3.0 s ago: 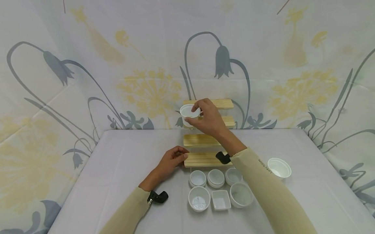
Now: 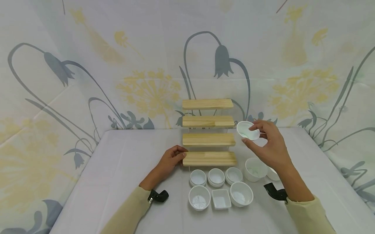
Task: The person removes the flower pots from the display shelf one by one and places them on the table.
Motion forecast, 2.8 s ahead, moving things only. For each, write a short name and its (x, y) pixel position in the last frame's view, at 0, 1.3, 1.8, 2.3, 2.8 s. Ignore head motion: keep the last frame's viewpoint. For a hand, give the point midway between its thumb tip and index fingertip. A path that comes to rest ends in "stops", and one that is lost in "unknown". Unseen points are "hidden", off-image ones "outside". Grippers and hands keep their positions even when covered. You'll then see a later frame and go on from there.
small white plastic flower pot: (248, 133) (274, 140) (290, 143) (299, 149) (304, 158)
right hand: (248, 135) (275, 141) (289, 141) (297, 145) (301, 156)

